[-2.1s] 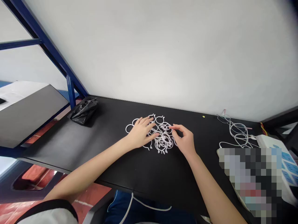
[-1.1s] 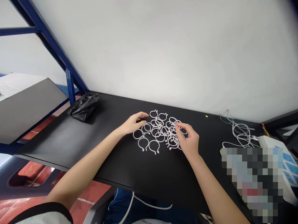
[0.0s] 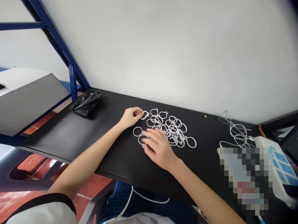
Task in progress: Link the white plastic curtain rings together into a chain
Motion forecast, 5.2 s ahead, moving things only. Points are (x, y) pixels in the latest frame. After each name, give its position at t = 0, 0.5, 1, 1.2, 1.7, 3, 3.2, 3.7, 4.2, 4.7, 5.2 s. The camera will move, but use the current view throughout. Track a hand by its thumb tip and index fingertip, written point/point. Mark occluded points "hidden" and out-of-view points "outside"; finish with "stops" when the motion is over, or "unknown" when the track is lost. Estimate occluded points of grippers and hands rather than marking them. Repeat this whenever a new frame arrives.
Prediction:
white plastic curtain ring: (145, 115) (146, 113) (184, 94) (180, 99) (188, 101) (180, 109) stops
left hand: (144, 113)/(143, 114) (149, 111)/(148, 111) (174, 87)/(182, 89) (172, 89)/(178, 95) (197, 128)/(202, 83) (206, 116)/(193, 104) (209, 118)/(194, 104) (208, 114)/(197, 104) stops
right hand: (146, 143)/(142, 142) (148, 134)/(142, 136) (194, 117)/(198, 100) (193, 114)/(197, 101) (199, 112)/(206, 111) (202, 113)/(201, 114) (203, 112)/(203, 114) (199, 119)/(201, 113) (199, 117)/(203, 111) (198, 117)/(205, 104) (197, 117)/(203, 108)

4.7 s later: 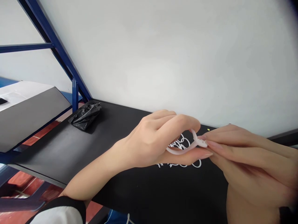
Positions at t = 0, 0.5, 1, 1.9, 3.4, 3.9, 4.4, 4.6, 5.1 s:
white plastic curtain ring: (181, 141) (181, 141) (182, 140) (184, 139) (171, 133) (130, 121) (132, 125) (128, 125) hidden
left hand: (214, 151)/(198, 141) (213, 152)/(198, 141) (214, 163)/(201, 138) (215, 173)/(204, 130) (192, 154)/(171, 132) (131, 127)/(131, 121) (133, 132)/(134, 124) (129, 131)/(131, 123) (139, 139)/(141, 133)
right hand: (202, 147)/(210, 144) (201, 147)/(207, 147) (200, 143)/(201, 149) (206, 140)/(197, 144) (188, 134)/(186, 134) (174, 134)/(171, 139) (175, 133)/(172, 139) (176, 134)/(173, 139) (177, 134)/(175, 139)

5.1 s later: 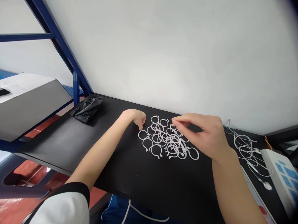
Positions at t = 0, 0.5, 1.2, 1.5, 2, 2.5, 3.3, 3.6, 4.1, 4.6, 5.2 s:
white plastic curtain ring: (143, 134) (144, 133) (162, 127) (162, 127) (163, 129) (165, 127) (170, 120) (174, 119) (171, 121) (171, 121) (172, 117)
left hand: (140, 131)/(142, 126) (141, 130)/(142, 130) (161, 122)/(163, 123) (162, 124)/(164, 124) (163, 124)/(164, 126) (162, 124)/(164, 125) (173, 133)/(186, 113) (177, 136)/(184, 116) (177, 133)/(183, 119) (172, 133)/(185, 121) (178, 137)/(195, 113)
right hand: (177, 122)/(175, 127) (177, 122)/(175, 126) (171, 138)/(175, 114) (177, 131)/(175, 125) (173, 133)/(172, 132) (174, 130)/(170, 133) (183, 128)/(184, 124) (190, 125)/(193, 119) (189, 126)/(192, 123) (189, 127)/(189, 125) (191, 125)/(190, 126)

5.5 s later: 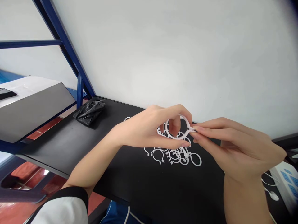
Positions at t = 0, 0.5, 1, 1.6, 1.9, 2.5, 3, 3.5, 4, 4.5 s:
left hand: (191, 148)/(191, 127) (179, 141)/(186, 128) (179, 141)/(185, 129) (186, 135)/(183, 121) (186, 138)/(182, 122) (184, 137)/(181, 123) (183, 134)/(181, 123) (184, 134)/(181, 123) (185, 136)/(181, 125) (185, 137)/(181, 126)
right hand: (193, 132)/(195, 133) (191, 134)/(194, 136) (190, 134)/(195, 132) (192, 132)/(198, 133) (195, 132)/(199, 133) (195, 131)/(198, 131) (194, 132)/(198, 132) (195, 131)/(197, 131) (195, 131)/(198, 131) (193, 133)/(201, 131)

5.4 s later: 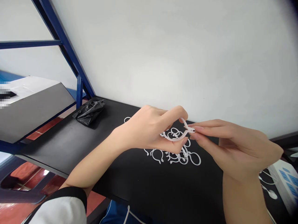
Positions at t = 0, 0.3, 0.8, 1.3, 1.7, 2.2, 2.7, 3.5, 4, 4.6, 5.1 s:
left hand: (183, 136)/(180, 125) (182, 136)/(180, 125) (186, 136)/(180, 126) (186, 138)/(180, 127) (186, 137)/(180, 127) (186, 136)/(179, 127) (184, 136)/(179, 127) (183, 137)/(182, 127) (179, 137)/(183, 128) (175, 135)/(182, 130) (177, 134)/(181, 130)

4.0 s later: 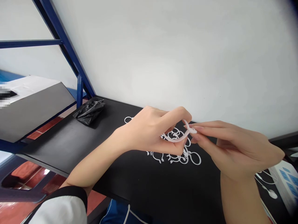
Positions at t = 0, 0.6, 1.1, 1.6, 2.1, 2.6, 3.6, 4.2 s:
white plastic curtain ring: (177, 131) (177, 131) (177, 131) (169, 124) (166, 123) (161, 120) (131, 122) (129, 126)
left hand: (180, 137)/(184, 128) (176, 135)/(184, 129) (178, 134)/(183, 129) (173, 132)/(176, 119) (172, 132)/(171, 118) (164, 128)/(164, 118) (134, 129)/(131, 123) (132, 128)/(130, 123)
right hand: (190, 132)/(199, 129) (189, 133)/(197, 129) (190, 132)/(198, 127) (182, 127)/(179, 129) (179, 126)/(180, 128) (176, 124)/(177, 128) (155, 135)/(155, 129) (154, 136)/(155, 133)

